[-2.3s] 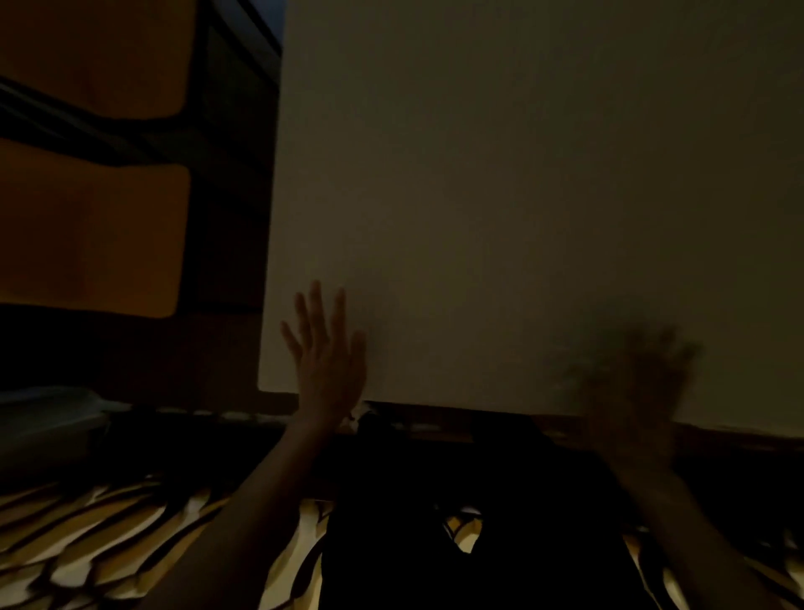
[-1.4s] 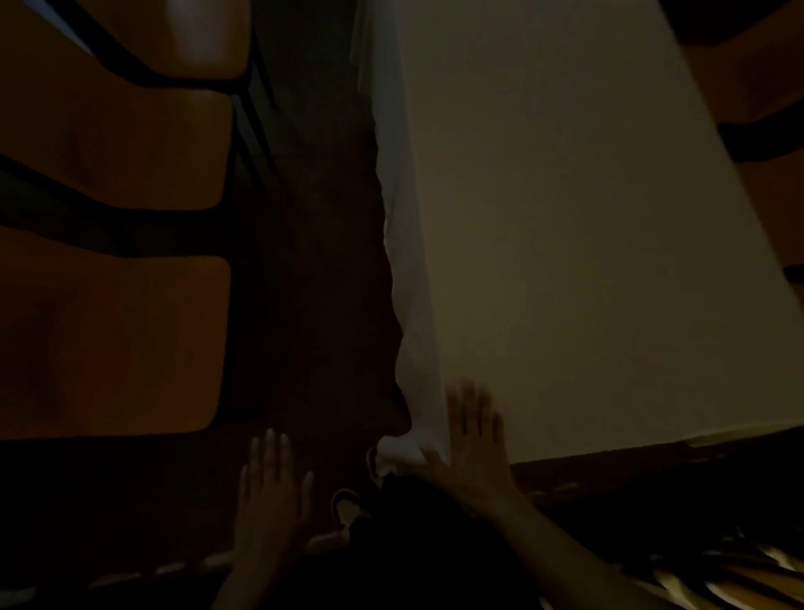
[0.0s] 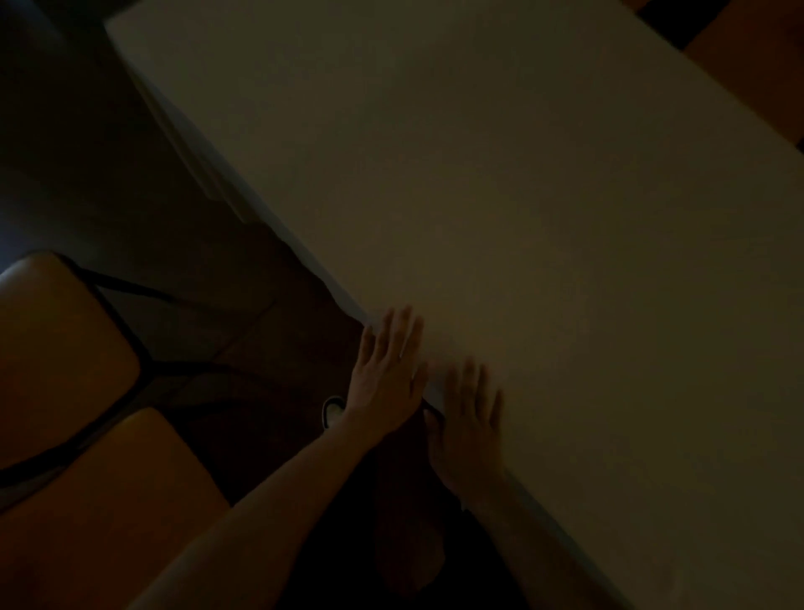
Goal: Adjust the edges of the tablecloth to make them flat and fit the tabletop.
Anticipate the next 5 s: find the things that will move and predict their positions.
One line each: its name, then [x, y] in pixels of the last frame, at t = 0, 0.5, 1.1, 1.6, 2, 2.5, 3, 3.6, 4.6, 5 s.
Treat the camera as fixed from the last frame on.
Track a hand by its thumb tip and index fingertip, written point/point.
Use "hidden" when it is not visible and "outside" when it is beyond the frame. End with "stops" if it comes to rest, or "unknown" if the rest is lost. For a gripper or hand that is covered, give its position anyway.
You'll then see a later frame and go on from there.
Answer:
white tablecloth: [528, 226] [476, 165] [377, 71] outside outside [259, 48] [252, 47] [260, 59] [320, 36] [309, 5]
left hand: [426, 362]/[414, 317] [266, 266]/[248, 234] [196, 135]/[211, 112] [125, 27]/[140, 4] [69, 5]/[107, 6] [128, 65]/[163, 34] [110, 34]/[150, 0] [125, 55]/[158, 31] outside outside
right hand: [431, 411]/[454, 366] [362, 367]/[411, 352] [265, 217]/[305, 198] [144, 59]/[194, 60] [111, 66]/[152, 78] [131, 58]/[162, 88] [132, 44]/[164, 84] [119, 67]/[158, 90] outside outside/[211, 4]

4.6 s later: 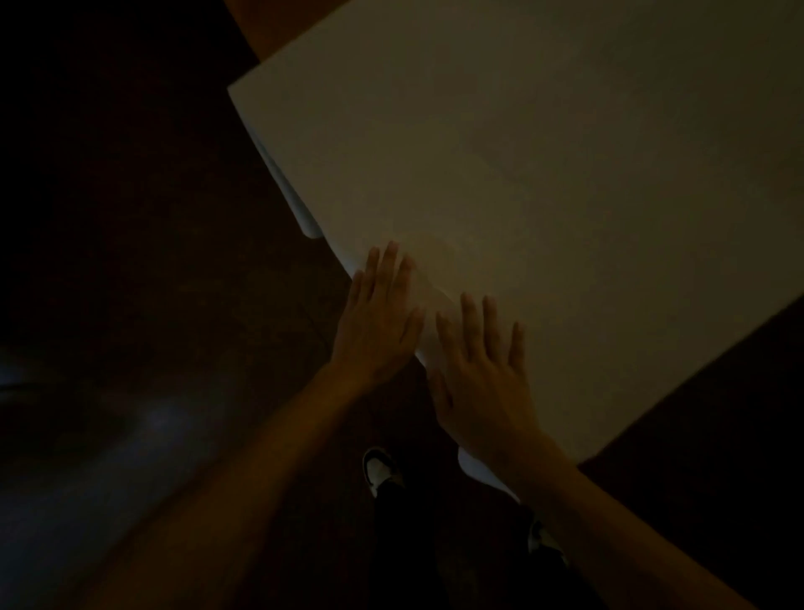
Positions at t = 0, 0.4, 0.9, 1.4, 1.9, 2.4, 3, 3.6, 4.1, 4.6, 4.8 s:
white tablecloth: [540, 176] [460, 181] [448, 164] [453, 161] [410, 139] [391, 168] [352, 131] [375, 73] [426, 22] [428, 35] [451, 61]
left hand: [419, 305]/[402, 256] [363, 276]/[353, 235] [370, 228]/[369, 189] [377, 245]/[369, 198] [358, 210]/[386, 173] [359, 215]/[386, 181] [239, 145]/[237, 105] [269, 95]/[287, 66] [256, 97]/[274, 79] [221, 104]/[257, 71] [269, 17]/[299, 12]
right hand: [434, 368]/[449, 312] [441, 376]/[463, 330] [392, 293]/[424, 250] [365, 312]/[414, 262] [407, 268]/[459, 250] [408, 266]/[458, 248] [347, 321]/[411, 320] [320, 160]/[363, 148] [307, 140]/[356, 153] [337, 18]/[373, 20] [265, 66]/[300, 74]

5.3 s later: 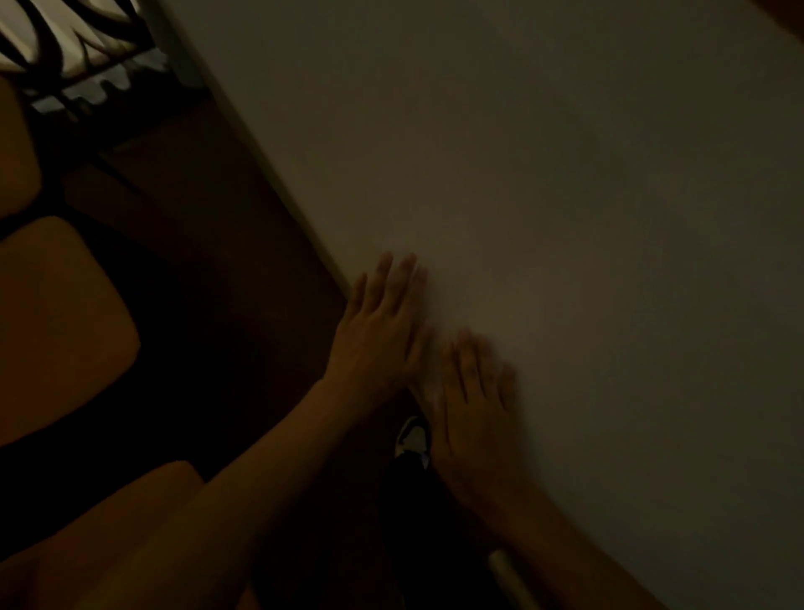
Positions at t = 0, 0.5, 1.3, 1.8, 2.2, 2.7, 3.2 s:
white tablecloth: [553, 226] [490, 160] outside outside outside outside outside
left hand: [424, 327]/[414, 275] [263, 182]/[244, 143] outside outside outside outside outside
right hand: [440, 399]/[449, 349] [357, 327]/[391, 289] [155, 63]/[214, 59] [154, 5]/outside outside outside outside

